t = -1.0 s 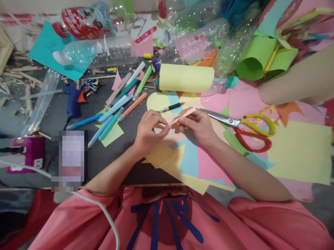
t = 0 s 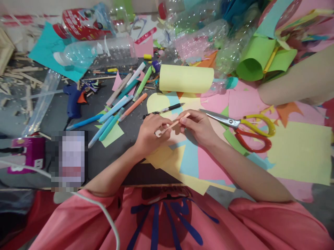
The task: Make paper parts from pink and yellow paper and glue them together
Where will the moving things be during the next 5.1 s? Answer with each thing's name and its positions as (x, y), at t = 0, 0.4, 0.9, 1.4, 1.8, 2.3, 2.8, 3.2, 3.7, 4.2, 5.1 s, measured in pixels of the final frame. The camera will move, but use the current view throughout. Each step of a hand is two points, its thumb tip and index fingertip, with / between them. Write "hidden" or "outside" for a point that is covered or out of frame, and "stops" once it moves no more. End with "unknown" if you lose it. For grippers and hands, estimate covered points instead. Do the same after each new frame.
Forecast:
thin pale pink paper tube: (174, 124) (175, 125) (176, 124) (176, 121) (173, 116) (157, 108) (160, 110) (160, 114) (160, 115) (162, 122) (150, 109)
pale pink paper piece: (175, 138) (175, 138) (175, 138) (175, 138) (175, 138) (175, 138) (175, 138) (175, 138) (168, 131) (180, 132) (169, 127)
left hand: (170, 126)/(172, 127) (173, 128)/(174, 129) (171, 128)/(177, 127) (171, 124)/(168, 128) (164, 119)/(162, 124) (144, 106)/(148, 103) (156, 117)/(155, 105) (161, 116)/(154, 109) (159, 115)/(153, 104) (160, 116)/(165, 118) (169, 119)/(162, 127)
right hand: (179, 119)/(177, 123) (181, 117)/(179, 123) (181, 116)/(177, 121) (184, 112)/(180, 116) (184, 111)/(183, 106) (176, 120)/(171, 119) (176, 119)/(172, 117) (172, 123)/(165, 118) (177, 122)/(176, 124) (186, 118)/(184, 119) (177, 118)/(180, 116)

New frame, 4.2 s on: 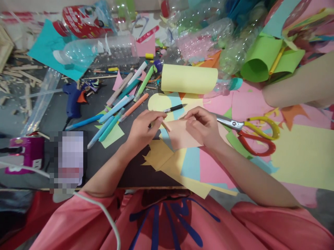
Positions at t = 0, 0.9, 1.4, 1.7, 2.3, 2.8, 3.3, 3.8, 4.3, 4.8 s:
thin pale pink paper tube: (163, 124) (151, 110) stops
pale pink paper piece: (183, 134) (172, 129) (172, 136) stops
left hand: (161, 118)/(166, 119) (171, 121)/(163, 128) (172, 122)/(172, 124) (171, 121)/(173, 127) (169, 122)/(173, 123) (174, 127)/(170, 126) (170, 125)/(170, 125) (168, 123)/(168, 121) (172, 126)/(170, 124) (170, 125)/(169, 122)
right hand: (188, 119)/(186, 120) (179, 120)/(182, 118) (178, 123)/(179, 123) (181, 126)/(177, 130) (178, 122)/(175, 125) (173, 126)/(172, 127) (174, 125)/(173, 126) (177, 124)/(175, 123) (174, 127)/(172, 127) (174, 126)/(173, 124)

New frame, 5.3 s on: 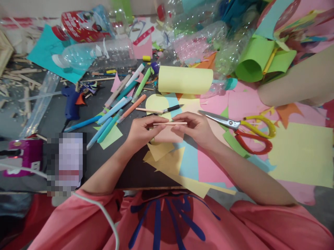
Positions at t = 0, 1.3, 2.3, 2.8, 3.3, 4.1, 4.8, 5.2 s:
left hand: (167, 125)/(168, 123) (165, 125)/(164, 130) (168, 127)/(168, 128) (166, 125)/(168, 128) (169, 126)/(171, 122) (169, 125)/(169, 126) stops
right hand: (171, 127)/(170, 123) (171, 127)/(172, 130) (171, 126)/(169, 129) (171, 127)/(169, 127) (171, 125)/(170, 123) (171, 126)/(171, 126) (173, 127)/(171, 127) (171, 127)/(169, 124)

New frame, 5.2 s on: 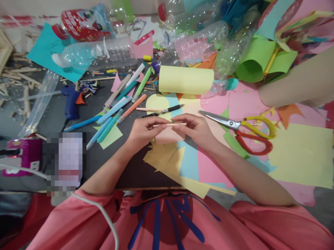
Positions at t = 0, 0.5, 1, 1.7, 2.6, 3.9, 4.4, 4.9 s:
pale pink paper piece: (170, 133) (171, 134) (170, 132) (170, 132) (169, 130) (170, 131) (170, 127) (170, 126)

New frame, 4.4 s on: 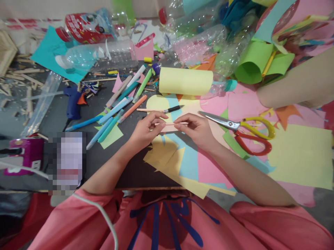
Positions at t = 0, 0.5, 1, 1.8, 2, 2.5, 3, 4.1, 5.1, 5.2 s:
pale pink paper piece: (170, 127) (170, 126) (166, 125) (168, 133) (171, 130) (188, 111) (183, 117) (186, 111) stops
blue hot glue gun: (74, 99) (74, 99) (74, 99) (74, 99) (74, 99) (74, 99) (80, 95) (141, 95) (151, 100) (151, 100)
left hand: (166, 124)/(166, 121) (166, 126)/(166, 121) (168, 126)/(162, 119) (176, 130)/(167, 128) (169, 124)/(164, 118) (102, 82)/(108, 100) (92, 106)/(85, 95) (140, 115)/(123, 98) (145, 118)/(139, 104) (144, 119)/(140, 104)
right hand: (172, 125)/(174, 125) (172, 124)/(175, 124) (170, 130)/(170, 129) (164, 136)/(168, 139) (169, 133)/(172, 134) (183, 114)/(186, 115) (180, 121)/(182, 122) (185, 113)/(188, 114) stops

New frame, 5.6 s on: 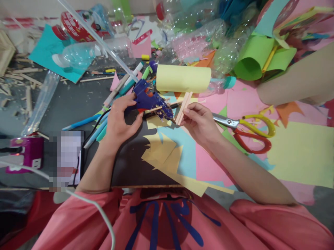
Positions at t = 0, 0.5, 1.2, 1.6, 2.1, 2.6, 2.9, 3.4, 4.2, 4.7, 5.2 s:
pale pink paper piece: (184, 108) (183, 110) (176, 116) (173, 121) (172, 121) (175, 117) stops
blue hot glue gun: (149, 98) (147, 97) (142, 94) (135, 91) (131, 89) (140, 94) (140, 94) (99, 78) (70, 95) stops
left hand: (142, 118)/(136, 103) (141, 114)/(134, 102) (139, 112)/(127, 99) (134, 107)/(119, 99) (132, 106)/(117, 96) (135, 112)/(125, 100) (137, 109)/(125, 100) (109, 100)/(84, 89) (135, 103)/(137, 100) (170, 129)/(168, 129) (168, 130)/(167, 130)
right hand: (182, 109)/(186, 112) (181, 111)/(185, 113) (174, 119)/(178, 121) (171, 123)/(176, 125) (170, 125)/(175, 126) (172, 120)/(176, 122) (173, 120)/(177, 122) (172, 122)/(176, 122) (173, 120)/(178, 120) (169, 122)/(174, 122) (168, 123)/(172, 124)

